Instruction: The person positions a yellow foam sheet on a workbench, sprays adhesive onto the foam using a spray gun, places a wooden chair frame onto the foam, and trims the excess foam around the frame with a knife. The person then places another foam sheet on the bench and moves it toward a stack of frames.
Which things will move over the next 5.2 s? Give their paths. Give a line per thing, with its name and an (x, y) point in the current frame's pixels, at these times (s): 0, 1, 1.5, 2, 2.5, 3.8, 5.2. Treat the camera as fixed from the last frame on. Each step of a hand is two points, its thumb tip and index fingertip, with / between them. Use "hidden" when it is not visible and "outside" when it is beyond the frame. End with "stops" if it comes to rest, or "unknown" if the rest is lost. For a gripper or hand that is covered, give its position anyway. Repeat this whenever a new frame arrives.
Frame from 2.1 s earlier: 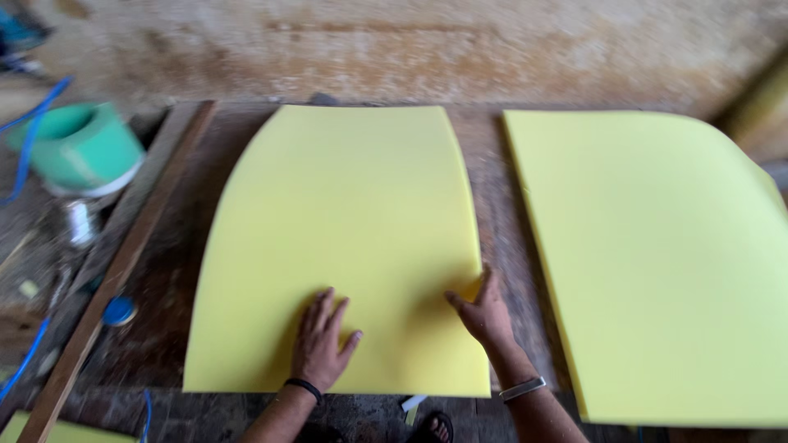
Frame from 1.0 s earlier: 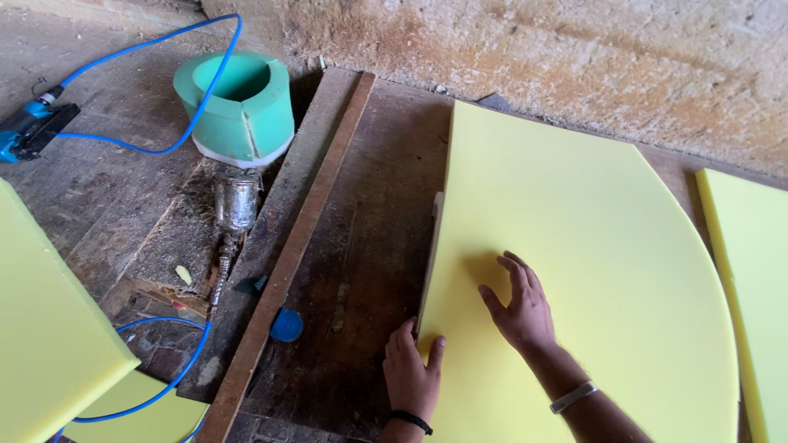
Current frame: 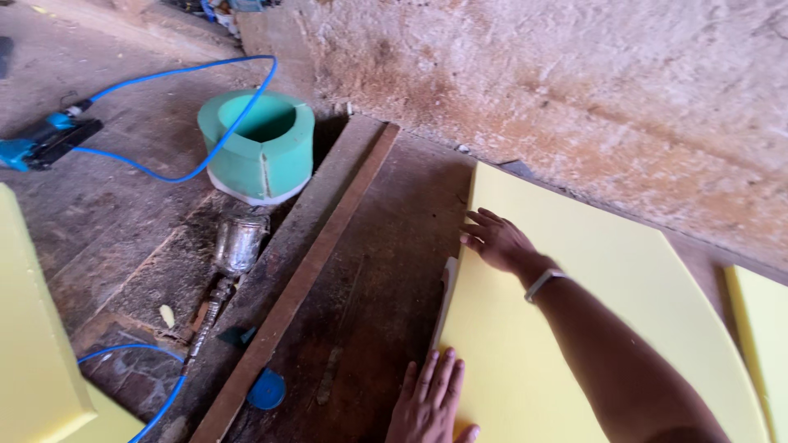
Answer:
left hand: (479, 424)/(454, 361) (495, 351)/(478, 295) (546, 354)/(520, 297) outside outside outside outside
right hand: (461, 237)/(460, 226) (459, 216)/(457, 206) outside outside outside outside outside

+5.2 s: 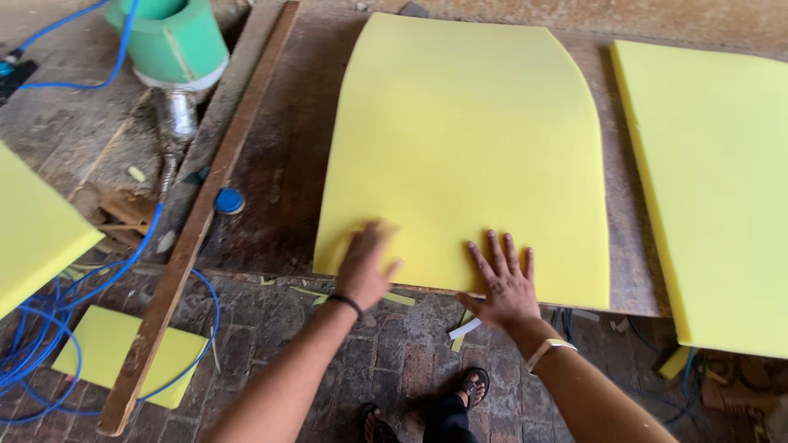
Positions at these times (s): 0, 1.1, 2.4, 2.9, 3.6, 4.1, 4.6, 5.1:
left hand: (398, 262)/(396, 223) (313, 245)/(303, 233) (511, 197)/(498, 156) (543, 117)/(528, 82) (531, 117)/(520, 83) (426, 75)/(410, 49) (404, 73)/(400, 51) (403, 106)/(384, 67)
right hand: (457, 296)/(470, 242) (315, 237)/(306, 206) (552, 214)/(587, 185) (564, 101)/(594, 76) (565, 80)/(590, 60) (545, 75)/(576, 59) (419, 58)/(437, 43) (406, 103)/(426, 76)

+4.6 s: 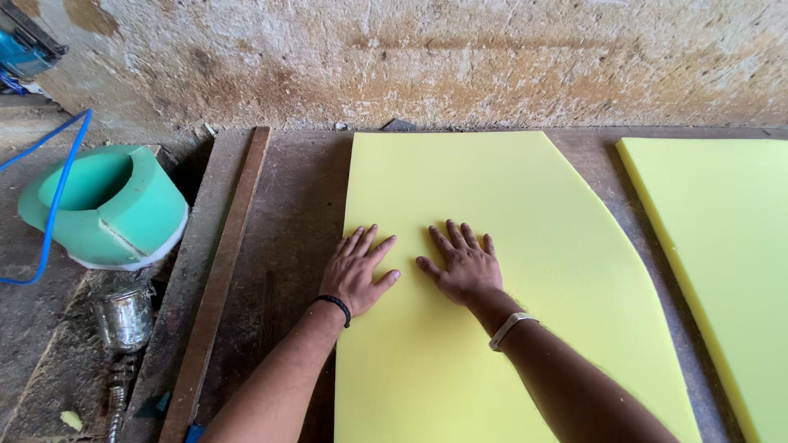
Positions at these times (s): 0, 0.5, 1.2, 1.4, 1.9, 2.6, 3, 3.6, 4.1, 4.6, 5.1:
left hand: (401, 273)/(392, 235) (407, 324)/(375, 272) (428, 442)/(379, 387) outside/(377, 407) outside/(439, 422) (638, 400)/(617, 346) (620, 266)/(594, 232) (646, 317)/(607, 277) (674, 382)/(639, 345) (675, 409)/(641, 374) (711, 442)/(678, 408)
right hand: (419, 260)/(436, 225) (413, 334)/(431, 285) (446, 426)/(452, 364) (445, 424)/(451, 364) outside (647, 394)/(668, 343) (615, 264)/(622, 231) (611, 253)/(617, 223) (645, 314)/(634, 273) (664, 356)/(649, 311) (669, 354)/(654, 308)

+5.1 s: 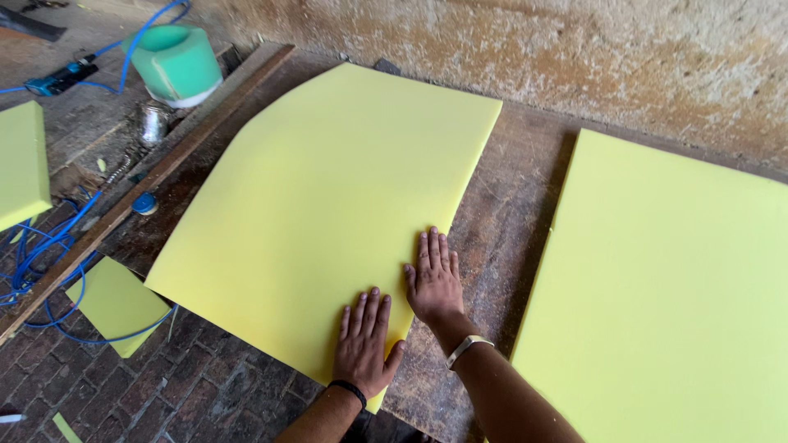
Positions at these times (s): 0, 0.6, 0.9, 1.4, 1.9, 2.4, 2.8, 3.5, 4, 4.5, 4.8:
yellow foam sheet: (339, 215) (339, 215) (339, 215) (339, 215) (339, 215) (339, 215) (339, 215) (337, 225) (323, 197) (200, 143) (125, 201)
wooden chair frame with webbing: hidden hidden hidden hidden hidden hidden hidden hidden hidden (240, 147) (266, 260)
left hand: (402, 339)/(383, 294) (394, 355)/(374, 306) (339, 377)/(325, 318) (224, 324)/(264, 296) (220, 333)/(231, 279) (203, 297)/(196, 251) (202, 299)/(192, 251) (241, 311)/(206, 266) (232, 289)/(224, 253) (64, 235)/(192, 203) (80, 287)/(153, 267)
right hand: (409, 262)/(427, 231) (405, 256)/(423, 225) (401, 253)/(421, 222) (261, 350)/(293, 306) (259, 361)/(289, 319) (257, 363)/(287, 322) (266, 370)/(299, 327) (404, 279)/(409, 285) (352, 175)/(378, 179) (243, 300)/(249, 237) (316, 381)/(317, 346)

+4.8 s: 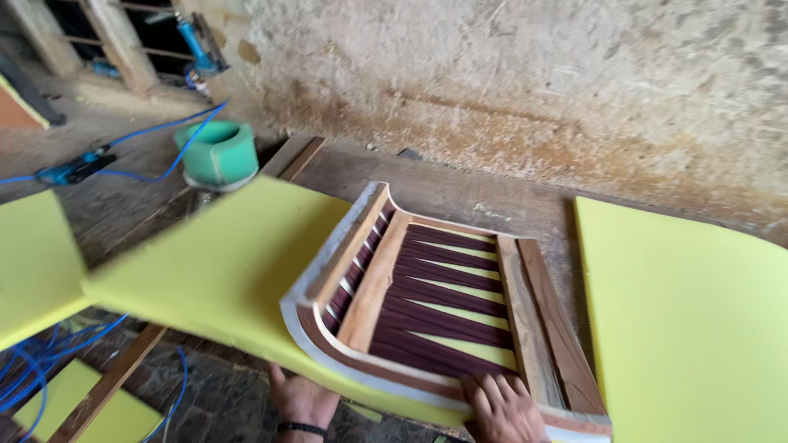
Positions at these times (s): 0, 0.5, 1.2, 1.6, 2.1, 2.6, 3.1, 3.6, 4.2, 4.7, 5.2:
yellow foam sheet: (271, 277) (328, 341) (331, 354) (338, 378) (334, 379) (460, 361) (426, 334) (408, 356) stops
wooden chair frame with webbing: (443, 308) (465, 317) (463, 311) (442, 293) (438, 283) (450, 259) (448, 245) (441, 250) stops
metal spray gun: (199, 204) (199, 204) (199, 204) (199, 204) (199, 204) (199, 204) (199, 204) (199, 204) (225, 230) stops
left hand: (273, 354)/(315, 333) (350, 403)/(371, 411) (397, 384)/(396, 367) (462, 401)/(442, 358) outside/(362, 407) outside/(410, 407) (337, 353)/(324, 363) (267, 306)/(265, 311) (228, 258)/(216, 268) (219, 255)/(210, 260) (219, 261)/(210, 261)
right hand: (475, 417)/(473, 382) (515, 440)/(516, 402) (488, 407)/(494, 384) (490, 317)/(495, 306) (421, 394)/(429, 345) (476, 352)/(480, 297) (408, 312)/(423, 283) (370, 283)/(396, 262) (344, 289)/(376, 275) (340, 296)/(364, 282) (342, 299)/(367, 285)

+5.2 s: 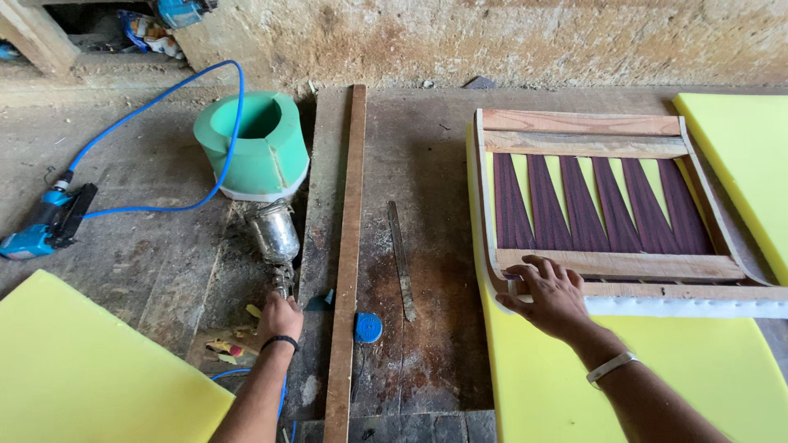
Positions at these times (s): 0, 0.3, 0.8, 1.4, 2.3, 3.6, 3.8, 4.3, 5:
metal spray gun: (278, 252) (312, 239) (585, 300) outside outside outside outside (739, 363) (621, 356)
blue air hose: (234, 372) (234, 372) (234, 372) hidden (508, 386) (534, 395) (508, 392) (465, 392) (425, 391)
left hand: (295, 292)/(281, 295) (309, 300)/(293, 297) (527, 378)/(523, 351) unknown
right hand: (500, 299)/(511, 271) (494, 292)/(507, 257) (521, 355)/(545, 309) outside (765, 421)/(765, 383) outside (771, 406)/(778, 377) (689, 390)/(691, 361) (582, 389)/(601, 356)

